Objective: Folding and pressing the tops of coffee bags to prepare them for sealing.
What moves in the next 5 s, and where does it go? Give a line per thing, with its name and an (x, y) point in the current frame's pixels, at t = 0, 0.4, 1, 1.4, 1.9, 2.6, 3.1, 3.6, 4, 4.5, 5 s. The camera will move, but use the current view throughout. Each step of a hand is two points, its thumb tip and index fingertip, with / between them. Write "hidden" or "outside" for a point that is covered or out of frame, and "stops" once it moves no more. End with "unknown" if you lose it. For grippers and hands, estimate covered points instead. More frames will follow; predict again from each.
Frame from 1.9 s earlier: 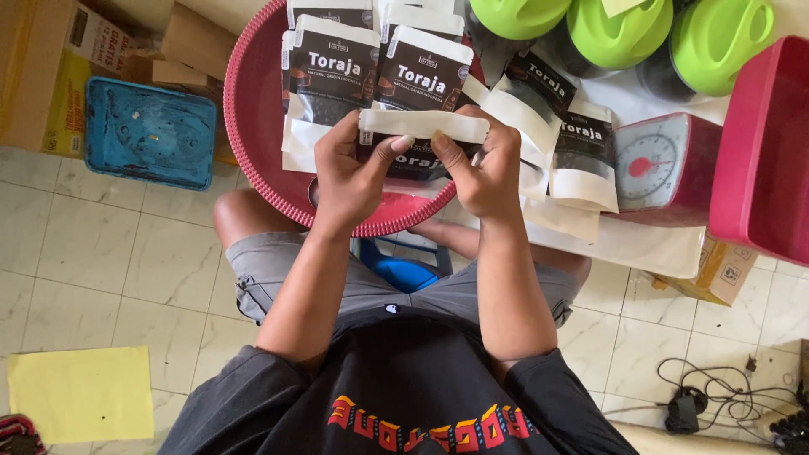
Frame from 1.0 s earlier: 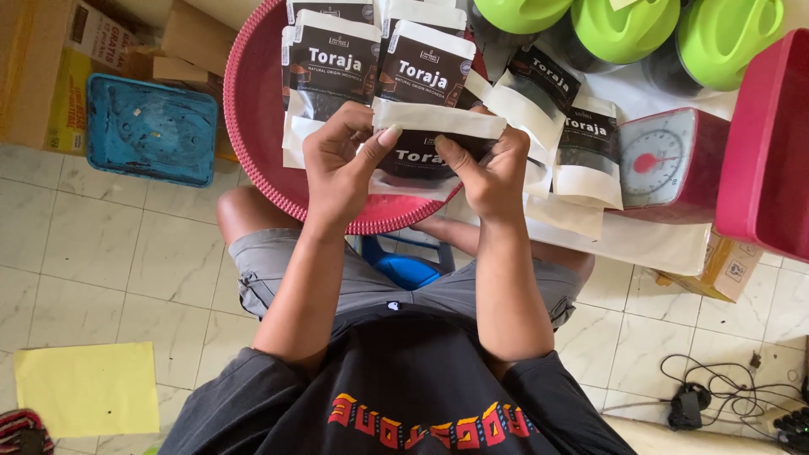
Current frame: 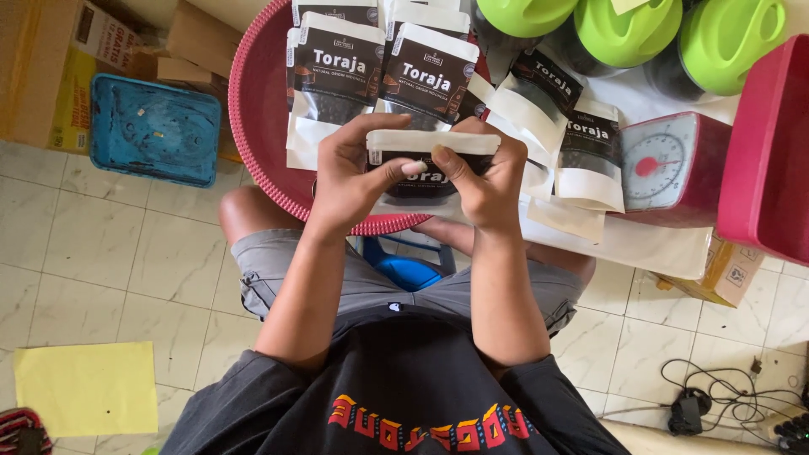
black and white Toraja coffee bag: (427, 168) (417, 173) (407, 156) (389, 157) (406, 159) (438, 174) (441, 169) (437, 174) (422, 177) (407, 168) (425, 177)
left hand: (424, 169)/(406, 120) (419, 156)/(410, 155) (399, 146)/(393, 147) (393, 149)/(380, 153) (405, 150)/(397, 142) (403, 155)/(398, 153) (398, 152)/(392, 152) (397, 160)/(393, 162) (416, 169)/(411, 170) (399, 154)/(393, 161) (418, 162)/(412, 170)
right hand: (436, 143)/(441, 150) (417, 151)/(425, 162) (432, 140)/(430, 146) (433, 144)/(434, 144) (454, 140)/(454, 142) (437, 159)/(450, 162) (442, 152)/(452, 160) (438, 156)/(449, 162) (416, 165)/(422, 170) (458, 162)/(459, 160) (440, 174)/(445, 169)

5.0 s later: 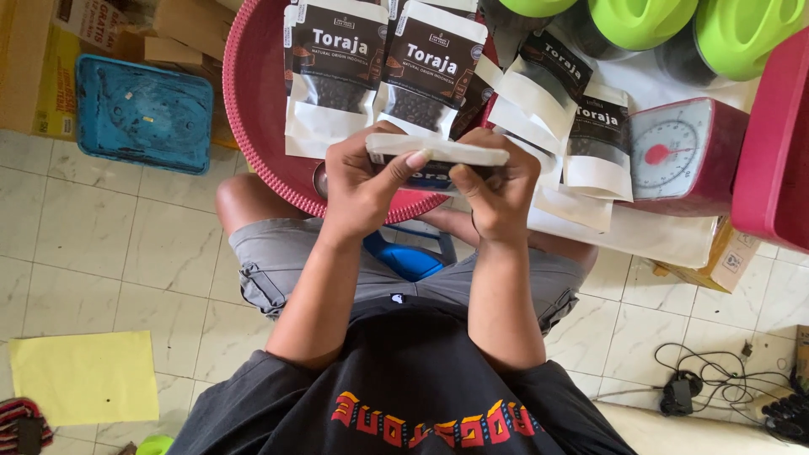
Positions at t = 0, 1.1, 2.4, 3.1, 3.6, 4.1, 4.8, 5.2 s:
left hand: (429, 152)/(422, 160) (432, 167)/(423, 171) (396, 141)/(390, 147) (396, 144)/(392, 152) (431, 172)/(421, 172) (429, 173)/(420, 174) (420, 162)/(411, 166) (428, 170)/(416, 161)
right hand: (451, 165)/(455, 159) (426, 167)/(435, 169) (496, 147)/(499, 153) (458, 166)/(466, 165) (453, 166)/(461, 168) (433, 170)/(439, 174) (456, 162)/(461, 163) (479, 149)/(482, 153)

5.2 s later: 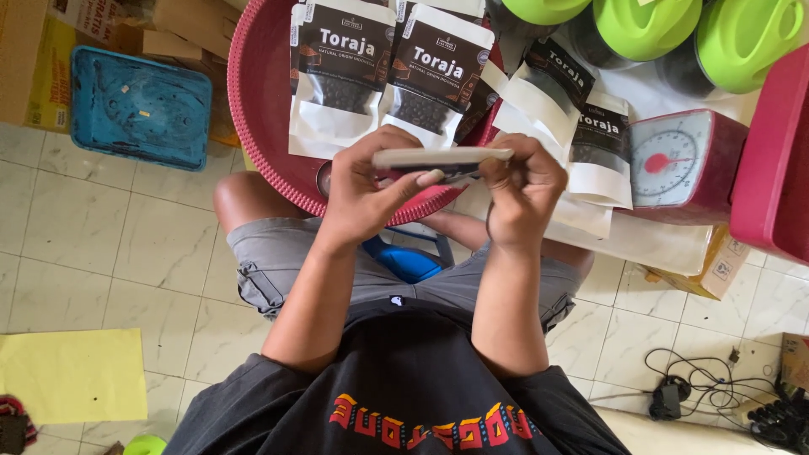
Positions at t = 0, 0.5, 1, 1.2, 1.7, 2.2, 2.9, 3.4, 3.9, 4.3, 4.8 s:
black and white Toraja coffee bag: (441, 169) (449, 168) (442, 177) (434, 176) (453, 171) (455, 168) (446, 173) (439, 175) (450, 184) (437, 181) (349, 140)
left hand: (437, 173)/(425, 164) (416, 151)/(407, 155) (439, 176)/(431, 171) (432, 170)/(422, 171) (420, 164)/(409, 162) (419, 160)/(406, 155) (422, 171)/(410, 151) (431, 168)/(422, 165) (442, 187)/(436, 177) (431, 174)/(425, 177) (324, 112)/(305, 98)
right hand: (487, 153)/(489, 158) (456, 168)/(466, 158) (441, 171)/(450, 174) (454, 169)/(464, 168) (483, 160)/(486, 164) (498, 154)/(501, 158) (485, 161)/(491, 165) (442, 175)/(453, 175) (442, 175)/(449, 179) (432, 176)/(437, 173) (405, 167)/(400, 162)

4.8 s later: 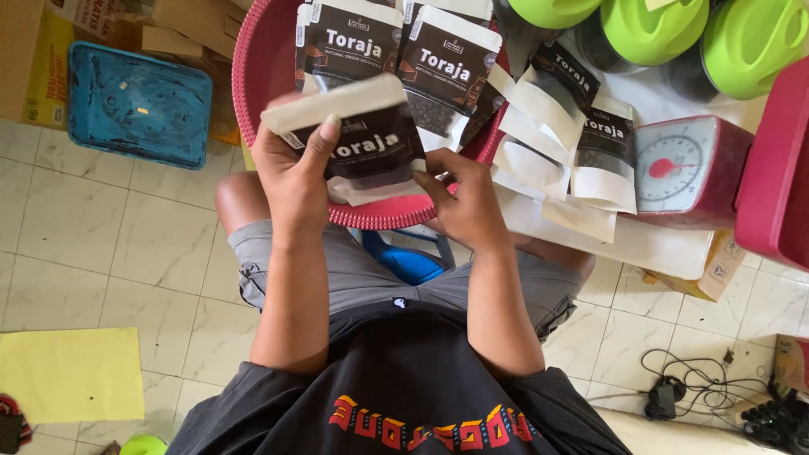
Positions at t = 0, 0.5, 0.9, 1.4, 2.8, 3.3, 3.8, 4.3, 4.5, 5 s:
black and white Toraja coffee bag: (356, 143) (390, 57) (354, 42) (335, 36) stops
black and white Toraja coffee bag: (441, 77) (441, 77) (441, 77) (445, 88) (427, 94) (444, 84) (438, 108) (448, 107) (451, 102) (462, 85)
left hand: (335, 117)/(316, 102) (333, 126)/(310, 89) (340, 125)/(294, 86) (340, 123)/(280, 90) (441, 160)/(437, 137) (451, 159)/(445, 135) (453, 163)/(449, 146) (480, 178)/(460, 148) (484, 171)/(465, 143) (491, 158)/(476, 128)
right hand: (413, 171)/(408, 166) (422, 105)/(428, 94) (370, 115)/(384, 90) (353, 112)/(364, 80) (439, 119)/(462, 93) (460, 132)/(455, 115) (571, 159)/(588, 146) (549, 149)/(565, 123) (553, 147)/(559, 126) (566, 135)/(569, 132)

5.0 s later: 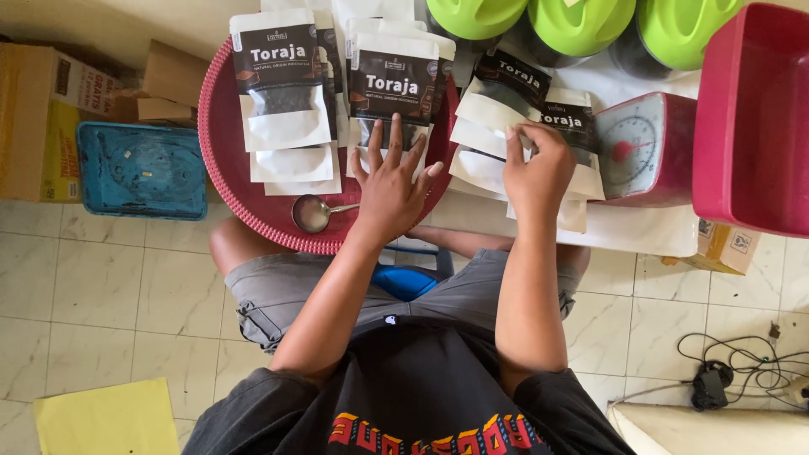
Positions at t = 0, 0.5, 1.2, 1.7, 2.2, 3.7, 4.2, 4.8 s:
black and white Toraja coffee bag: (392, 104) (401, 107) (394, 117) (387, 143) (384, 135) stops
black and white Toraja coffee bag: (503, 94) (506, 94) (514, 120) (505, 141) (494, 127) (451, 192) (450, 194) (450, 204)
left hand: (440, 166)/(425, 139) (432, 163)/(427, 147) (431, 170)/(418, 148) (452, 176)/(442, 150) (445, 189)/(444, 161) (442, 190)/(440, 177) (448, 193)/(444, 184) (449, 206)/(443, 196)
right hand: (514, 131)/(517, 128) (539, 134)/(542, 130) (527, 165)/(548, 135) (507, 205)/(532, 169) (500, 210)/(532, 184) (465, 182)/(470, 186) (483, 183)/(483, 184) (464, 197)/(469, 194)

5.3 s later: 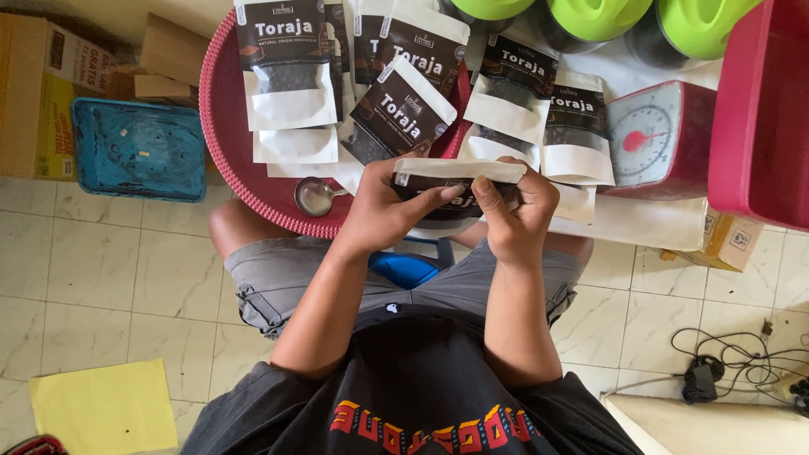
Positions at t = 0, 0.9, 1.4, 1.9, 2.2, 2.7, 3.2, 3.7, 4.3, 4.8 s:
black and white Toraja coffee bag: (454, 193) (453, 193) (444, 179) (436, 183) (431, 159) (404, 167) (419, 175) (407, 170) (423, 180) (418, 181)
left hand: (462, 189)/(456, 178) (444, 179)/(443, 178) (432, 172)/(427, 173) (421, 169)/(415, 166) (395, 148)/(386, 142) (367, 146)/(363, 141) (411, 158)/(399, 160) (392, 158)/(377, 163) (414, 172)/(404, 171) (413, 172)/(400, 176)
right hand: (481, 178)/(480, 182) (458, 169)/(466, 177) (480, 169)/(487, 169) (487, 174)/(493, 172) (490, 139)/(490, 138) (395, 157)/(417, 150) (418, 161)/(437, 162) (448, 148)/(460, 154) (409, 172)/(427, 171) (440, 174)/(461, 172)

